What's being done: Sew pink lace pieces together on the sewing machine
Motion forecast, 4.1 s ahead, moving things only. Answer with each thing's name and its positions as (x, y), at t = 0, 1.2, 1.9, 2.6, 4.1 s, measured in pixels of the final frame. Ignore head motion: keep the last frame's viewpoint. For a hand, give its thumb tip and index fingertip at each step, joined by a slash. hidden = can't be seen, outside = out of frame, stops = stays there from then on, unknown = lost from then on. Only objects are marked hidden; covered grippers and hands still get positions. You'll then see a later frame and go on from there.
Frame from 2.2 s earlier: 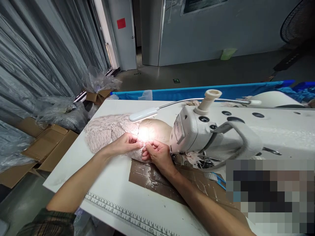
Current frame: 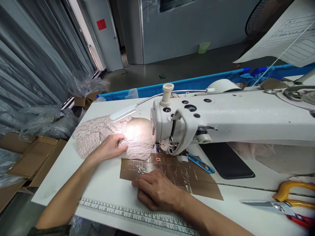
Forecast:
pink lace piece: (135, 149) (136, 134) (137, 134) (134, 150) (133, 147)
left hand: (126, 144)/(125, 147) (121, 128)/(122, 127) (126, 131)/(122, 127) (130, 150)/(119, 151) (124, 144)/(126, 129)
right hand: (141, 188)/(136, 189) (141, 184)/(135, 187) (141, 185)/(137, 188) (138, 159)/(137, 139) (130, 189)/(123, 185)

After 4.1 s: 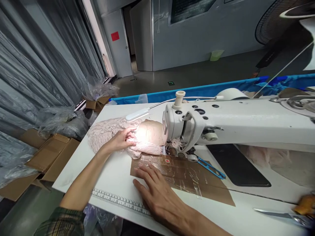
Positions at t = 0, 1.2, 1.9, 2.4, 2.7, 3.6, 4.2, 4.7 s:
pink lace piece: (144, 148) (149, 157) (156, 186) (171, 215) (170, 214) (127, 190) stops
beige bra cup: (150, 132) (150, 132) (150, 132) (150, 132) (150, 132) (152, 142) (153, 149) (151, 150)
blue thread snips: (210, 168) (195, 177) (188, 169) (175, 176) (168, 175) (209, 171) stops
left hand: (136, 144)/(137, 130) (152, 156)/(150, 159) (169, 223)/outside (154, 188)/(154, 182) (155, 189)/(153, 183) (139, 149)/(141, 148) (166, 155)/(161, 146) (160, 146)/(165, 147)
right hand: (142, 184)/(135, 180) (187, 171)/(186, 171) (183, 166)/(177, 159) (168, 168)/(176, 183) (161, 169)/(170, 181) (158, 176)/(152, 159) (165, 180)/(157, 174) (165, 179)/(155, 169)

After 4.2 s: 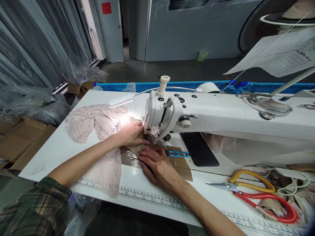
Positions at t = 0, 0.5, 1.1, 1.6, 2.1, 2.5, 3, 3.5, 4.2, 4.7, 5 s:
pink lace piece: (106, 172) (106, 172) (106, 172) (106, 172) (106, 172) (106, 172) (106, 172) (106, 172) (106, 172) (107, 177) (123, 182)
beige bra cup: (134, 135) (131, 135) (130, 135) (125, 135) (125, 130) (132, 124) (130, 124) (132, 118) (135, 112) stops
left hand: (146, 141)/(143, 133) (141, 133)/(146, 134) (137, 136)/(137, 140) (143, 135)/(142, 136) (141, 137)/(143, 138) (143, 134)/(142, 136) (144, 133)/(148, 132) (141, 131)/(139, 133) (135, 125)/(139, 125) (123, 159)/(119, 161) (142, 170)/(143, 166)
right hand: (142, 162)/(136, 157) (142, 161)/(134, 153) (143, 162)/(136, 153) (142, 162)/(136, 154) (143, 159)/(141, 149) (144, 155)/(143, 148) (148, 155)/(144, 148) (147, 152)/(144, 143) (160, 147)/(159, 142) stops

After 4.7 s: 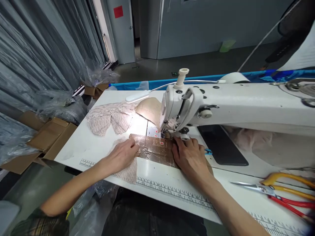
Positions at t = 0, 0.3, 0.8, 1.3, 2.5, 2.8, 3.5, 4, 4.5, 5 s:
pink lace piece: (126, 168) (141, 172) (143, 162) (143, 163) (141, 163) (141, 164) (141, 161) (141, 158) (140, 158) (137, 150)
left hand: (140, 154)/(135, 155) (159, 164)/(159, 161) (155, 147)/(161, 154) (159, 151)/(159, 138) (159, 152)/(161, 139) (159, 151)/(160, 139) (161, 152)/(162, 143) (158, 163)/(163, 156) (159, 152)/(159, 154) (151, 141)/(151, 143)
right hand: (175, 143)/(175, 140) (176, 144)/(175, 140) (173, 146)/(169, 142) (164, 152)/(161, 151) (164, 151)/(164, 151) (164, 152)/(164, 154) (165, 152)/(166, 154) (171, 164)/(170, 165) (167, 155)/(166, 160) (182, 158)/(180, 161)

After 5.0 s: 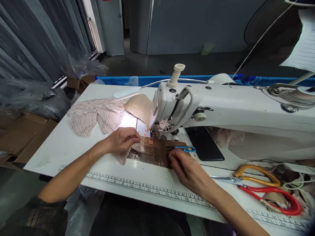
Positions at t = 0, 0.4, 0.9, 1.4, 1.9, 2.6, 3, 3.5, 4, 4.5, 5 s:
pink lace piece: (126, 152) (130, 154) (129, 156) (129, 147) (141, 148) (140, 144) (143, 149) (143, 151) (144, 153) stops
left hand: (140, 141)/(140, 143) (143, 146)/(145, 147) (146, 151)/(147, 150) (137, 144)/(139, 144) (133, 140)/(139, 142) (136, 130)/(135, 133) (139, 141)/(139, 137) (147, 149)/(145, 144) (146, 151)/(143, 150) stops
right hand: (170, 157)/(169, 160) (143, 155)/(145, 151) (150, 147)/(151, 151) (174, 155)/(175, 157) (149, 147)/(145, 146) (151, 144)/(154, 151) (150, 145)/(149, 146) (149, 147)/(148, 150) (157, 140)/(155, 147) (147, 150)/(146, 156) (156, 140)/(153, 150)

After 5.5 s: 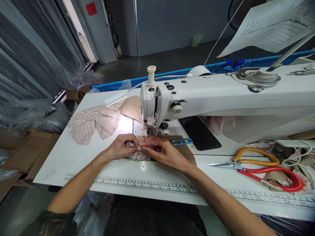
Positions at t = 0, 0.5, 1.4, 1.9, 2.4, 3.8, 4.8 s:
pink lace piece: (139, 154) (139, 153) (113, 163) (140, 158) (139, 161) (137, 163) (138, 164)
left hand: (135, 148)/(136, 149) (138, 148)/(139, 148) (130, 154)/(132, 154) (131, 142)/(138, 140) (139, 142)/(138, 144) (141, 143)/(139, 135) (142, 144)/(139, 135)
right hand: (142, 148)/(141, 149) (143, 148)/(146, 151) (162, 185)/(160, 167) (146, 148)/(144, 148) (143, 142)/(144, 145) stops

